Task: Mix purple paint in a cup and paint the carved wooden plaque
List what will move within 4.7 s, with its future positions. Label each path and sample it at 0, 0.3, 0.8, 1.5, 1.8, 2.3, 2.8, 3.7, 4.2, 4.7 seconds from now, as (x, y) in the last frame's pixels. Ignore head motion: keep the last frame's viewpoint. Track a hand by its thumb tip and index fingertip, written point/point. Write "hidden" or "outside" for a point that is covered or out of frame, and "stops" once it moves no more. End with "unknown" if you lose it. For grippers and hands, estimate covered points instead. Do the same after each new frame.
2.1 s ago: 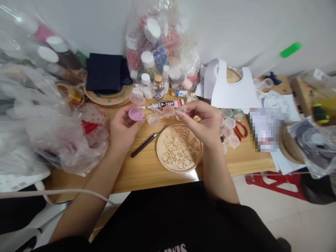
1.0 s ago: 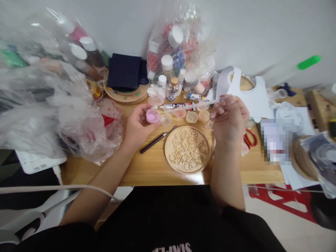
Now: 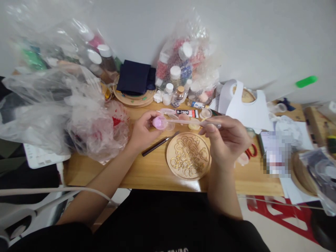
small lidded cup of purple paint: (160, 123) (160, 123) (159, 122) (154, 118) (154, 118) (155, 119) (158, 122) (158, 121) (155, 119) (148, 121)
clear plastic dropper: (194, 122) (194, 123) (194, 124) (190, 120) (188, 121) (201, 116) (193, 120) (194, 121) (201, 113) (185, 130)
left hand: (168, 127)/(162, 118) (167, 127)/(162, 118) (168, 127)/(161, 117) (165, 124)/(155, 114) (165, 123)/(155, 113) (165, 125)/(156, 115) (167, 128)/(160, 117) (167, 128)/(160, 117) (165, 126)/(156, 115) (156, 132)/(155, 115)
right hand: (207, 124)/(206, 123) (207, 126)/(206, 124) (210, 126)/(208, 124) (198, 121)/(199, 121) (196, 122)/(197, 124) (227, 110)/(223, 113) (209, 120)/(209, 119) (212, 120)/(210, 121) (231, 112)/(225, 111) (186, 134)/(183, 128)

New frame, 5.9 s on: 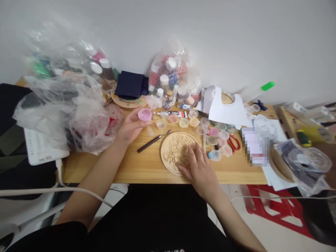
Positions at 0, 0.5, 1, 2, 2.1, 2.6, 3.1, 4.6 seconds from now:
small lidded cup of purple paint: (145, 115) (146, 115) (146, 115) (146, 116) (146, 116) (146, 116) (146, 116) (151, 125)
dark-handled palette knife: (153, 141) (153, 141) (153, 141) (153, 141) (153, 141) (153, 141) (153, 141) (196, 145)
left hand: (151, 123)/(148, 112) (151, 124)/(149, 112) (150, 123)/(150, 111) (150, 124)/(149, 112) (150, 125)/(150, 112) (150, 124)/(151, 112) (149, 124)/(150, 112) (155, 133)/(155, 125)
right hand: (178, 166)/(186, 147) (191, 176)/(190, 154) (195, 172)/(194, 161) (185, 186)/(188, 153) (189, 181)/(190, 152) (194, 178)/(189, 166) (188, 174)/(189, 175) (199, 147)/(200, 147)

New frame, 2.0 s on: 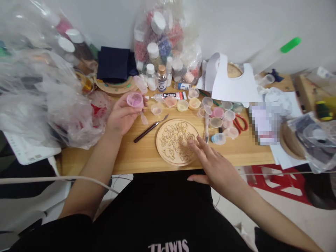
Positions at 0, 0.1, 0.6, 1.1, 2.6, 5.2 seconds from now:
small lidded cup of purple paint: (135, 100) (135, 100) (135, 100) (135, 100) (143, 111) (185, 58)
dark-handled palette knife: (150, 130) (150, 130) (150, 130) (150, 130) (197, 130) hidden
left hand: (141, 110)/(138, 95) (141, 111)/(139, 95) (141, 110)/(140, 95) (140, 110)/(139, 95) (149, 120)/(148, 110) (185, 62)/(196, 42)
right hand: (187, 171)/(188, 139) (190, 167)/(191, 138) (195, 164)/(190, 152) (189, 160)/(191, 161) (199, 132)/(200, 131) unknown

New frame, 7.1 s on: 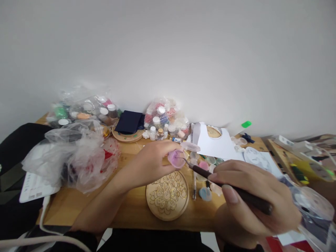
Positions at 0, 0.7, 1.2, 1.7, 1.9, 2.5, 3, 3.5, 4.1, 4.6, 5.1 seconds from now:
small lidded cup of purple paint: (176, 159) (175, 157) (174, 153) (174, 151) stops
dark-handled palette knife: (218, 181) (221, 181) (219, 180) (221, 182) (221, 185) (224, 185) (229, 188) (227, 187) (223, 188) (220, 185) (221, 185)
left hand: (182, 161)/(182, 158) (179, 158)/(180, 154) (178, 159)/(180, 148) (182, 157)/(182, 145) (182, 156)/(180, 144) (186, 160)/(184, 147) (183, 156)/(180, 143) (185, 160)/(186, 146) (184, 157)/(185, 146) (184, 157)/(187, 145) (185, 157)/(188, 145)
right hand: (221, 182)/(214, 185) (221, 182)/(212, 184) (223, 184)/(213, 185) (226, 189)/(215, 188) (227, 189)/(216, 190) (222, 190)/(210, 189) (231, 189)/(216, 189) (228, 189)/(214, 185) (231, 191)/(219, 193) (225, 189)/(215, 191) (228, 190)/(214, 190)

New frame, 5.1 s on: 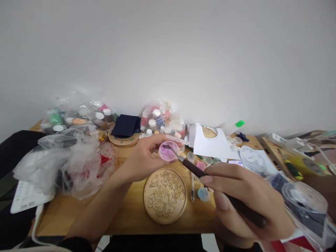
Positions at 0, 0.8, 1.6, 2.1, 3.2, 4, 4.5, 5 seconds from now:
small lidded cup of purple paint: (169, 151) (169, 150) (172, 149) (174, 152) stops
dark-handled palette knife: (211, 181) (203, 188) (197, 185) (209, 177) (213, 179) (215, 181) stops
left hand: (178, 157)/(182, 145) (173, 156)/(181, 146) (182, 157)/(182, 148) (183, 160)/(185, 151) (182, 162)/(187, 151) (182, 161)/(185, 150) (182, 161)/(185, 151) (184, 164)/(185, 153)
right hand: (217, 186)/(204, 187) (207, 195)/(195, 193) (203, 189)/(189, 189) (211, 183)/(200, 183) (218, 183)/(205, 185) (225, 182)/(213, 187) unknown

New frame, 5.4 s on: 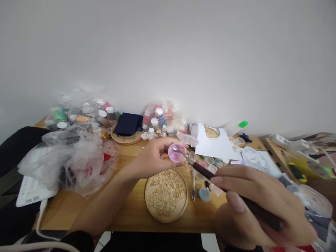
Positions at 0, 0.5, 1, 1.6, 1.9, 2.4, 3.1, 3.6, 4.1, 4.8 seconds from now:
dark-handled palette knife: (225, 183) (221, 178) (220, 175) (210, 164) (215, 175) (209, 181) (214, 184) (212, 182) (219, 179) (212, 184)
left hand: (186, 165)/(189, 153) (187, 165)/(186, 153) (186, 164)/(186, 156) (185, 156)/(179, 151) (186, 156)/(177, 152) (184, 158)/(179, 154) (185, 161)/(181, 156) (185, 161)/(181, 157) (189, 166)/(184, 159) (187, 165)/(184, 158)
right hand: (223, 186)/(212, 186) (224, 179)/(215, 181) (221, 174)/(211, 175) (204, 166)/(196, 158) (207, 172)/(197, 169) (206, 176)/(195, 173) (208, 177)/(197, 176) (206, 177)/(194, 175) (213, 175)/(199, 172) (208, 181)/(194, 178)

